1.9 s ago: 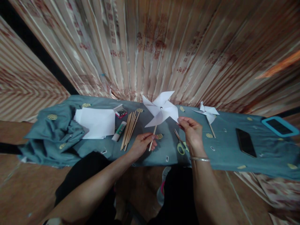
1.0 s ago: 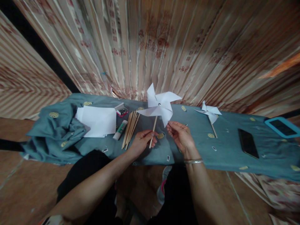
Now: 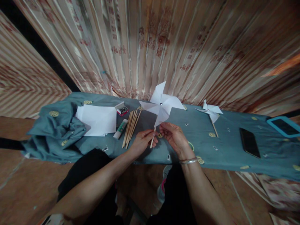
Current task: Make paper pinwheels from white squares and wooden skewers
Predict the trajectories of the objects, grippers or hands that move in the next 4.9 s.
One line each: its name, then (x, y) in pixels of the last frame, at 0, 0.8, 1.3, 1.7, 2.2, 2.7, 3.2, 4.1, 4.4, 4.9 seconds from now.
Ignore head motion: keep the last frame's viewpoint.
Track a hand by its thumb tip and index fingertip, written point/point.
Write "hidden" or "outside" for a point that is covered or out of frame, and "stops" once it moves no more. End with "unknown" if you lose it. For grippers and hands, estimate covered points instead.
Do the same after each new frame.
white paper pinwheel on a skewer: (161, 106) (165, 111) (168, 114) (164, 111) (162, 108) (161, 109) (162, 109) (161, 107) (162, 109) (167, 113)
left hand: (158, 132)/(158, 136) (161, 136)/(161, 141) (163, 139)/(162, 143) (161, 136)/(161, 140) (160, 133)/(159, 137) (160, 133)/(159, 137) (160, 134)/(160, 137) (159, 133)/(159, 137) (159, 134)/(160, 138) (162, 139)/(162, 144)
right hand: (161, 124)/(162, 126) (191, 114)/(191, 112) (187, 114)/(185, 115) (181, 117)/(180, 119) (172, 120)/(173, 123) (166, 122)/(169, 128) (163, 123)/(165, 128) (158, 128)/(157, 133) (182, 118)/(180, 122) (184, 119)/(183, 119)

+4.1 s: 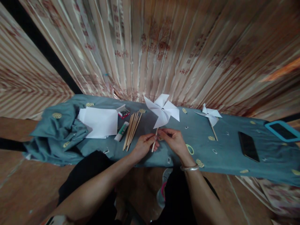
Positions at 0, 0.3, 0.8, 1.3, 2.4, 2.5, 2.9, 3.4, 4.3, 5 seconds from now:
white paper pinwheel on a skewer: (162, 111) (163, 112) (168, 117) (164, 114) (162, 112) (161, 112) (162, 113) (163, 113) (162, 114) (190, 104)
left hand: (160, 136)/(159, 140) (160, 137)/(160, 141) (163, 141)/(163, 146) (161, 138)/(161, 143) (160, 136)/(160, 140) (160, 136)/(160, 140) (160, 136)/(161, 140) (160, 137)/(161, 141) (160, 137)/(159, 143) (163, 140)/(161, 138)
right hand: (159, 131)/(158, 136) (182, 122)/(180, 126) (184, 122)/(183, 122) (179, 123)/(179, 125) (167, 128)/(168, 130) (167, 128)/(168, 131) (164, 129)/(166, 132) (161, 129)/(162, 134) (156, 133)/(157, 137) (185, 120)/(185, 124)

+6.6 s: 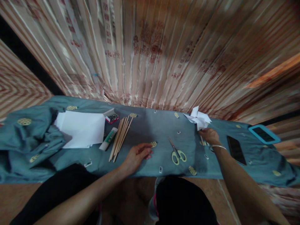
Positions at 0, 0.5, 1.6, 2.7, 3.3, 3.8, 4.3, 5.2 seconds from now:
white paper square: (83, 129) (83, 129) (83, 129) (86, 129) (86, 128) (83, 129) (133, 132) (145, 146)
left hand: (153, 149)/(153, 148) (154, 151)/(154, 150) (126, 152)/(127, 150) (93, 147)/(96, 137) (92, 140)/(98, 141) (67, 129)/(73, 127) (130, 149)/(135, 149) (141, 155)/(143, 143)
right hand: (199, 131)/(201, 134) (189, 140)/(188, 138) unknown

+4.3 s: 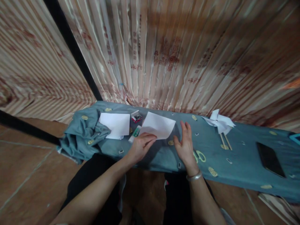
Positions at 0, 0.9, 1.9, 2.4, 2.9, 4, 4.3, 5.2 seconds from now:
white paper square: (157, 127) (165, 141) (161, 139) stops
left hand: (155, 140)/(158, 141) (162, 148)/(164, 139) (162, 162)/(165, 149) (162, 165)/(165, 150) (164, 166)/(166, 151) (163, 167)/(167, 154) stops
right hand: (175, 136)/(180, 122) (174, 141)/(171, 142) (170, 135)/(167, 135) (170, 137)/(167, 136) stops

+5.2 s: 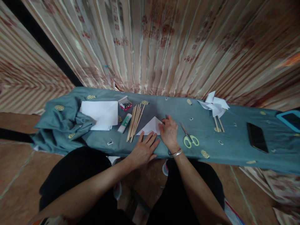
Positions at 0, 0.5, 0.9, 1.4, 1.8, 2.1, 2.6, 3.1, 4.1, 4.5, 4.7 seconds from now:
white paper square: (153, 128) (155, 128) (155, 128) (154, 128) (157, 127) (185, 118) (165, 131) (166, 135) (158, 140) (158, 138) (160, 138)
left hand: (156, 156)/(159, 141) (153, 156)/(157, 141) (139, 154)/(145, 141) (140, 153)/(143, 141) (143, 151)/(145, 139) (154, 146)/(158, 132) (158, 139)/(162, 138) (160, 142)/(161, 142) (151, 151)/(153, 146) (149, 146)/(150, 148) (147, 143)/(148, 144)
right hand: (161, 124)/(161, 122) (167, 132)/(171, 124) (176, 133)/(176, 125) (172, 130)/(171, 125) (172, 129)/(170, 129) (187, 128)/(185, 128) (163, 145)/(162, 143) (179, 144)/(171, 135) (168, 150)/(165, 144) (170, 145)/(167, 147) (170, 140)/(167, 142)

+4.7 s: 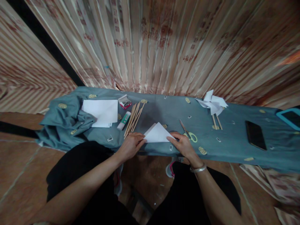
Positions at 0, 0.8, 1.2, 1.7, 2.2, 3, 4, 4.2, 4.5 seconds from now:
left hand: (146, 140)/(146, 141) (155, 154)/(159, 139) (156, 154)/(159, 139) (156, 154)/(159, 139) (155, 154)/(158, 139) (154, 154)/(158, 139) (135, 156)/(141, 143) (133, 157)/(139, 144) (132, 156)/(140, 144)
right hand: (167, 137)/(165, 139) (166, 136)/(167, 136) (166, 135)/(166, 135) (166, 135)/(167, 135) (166, 135)/(167, 135) (162, 137)/(165, 130) (175, 140)/(174, 131) (178, 140)/(174, 131) (180, 140)/(175, 131)

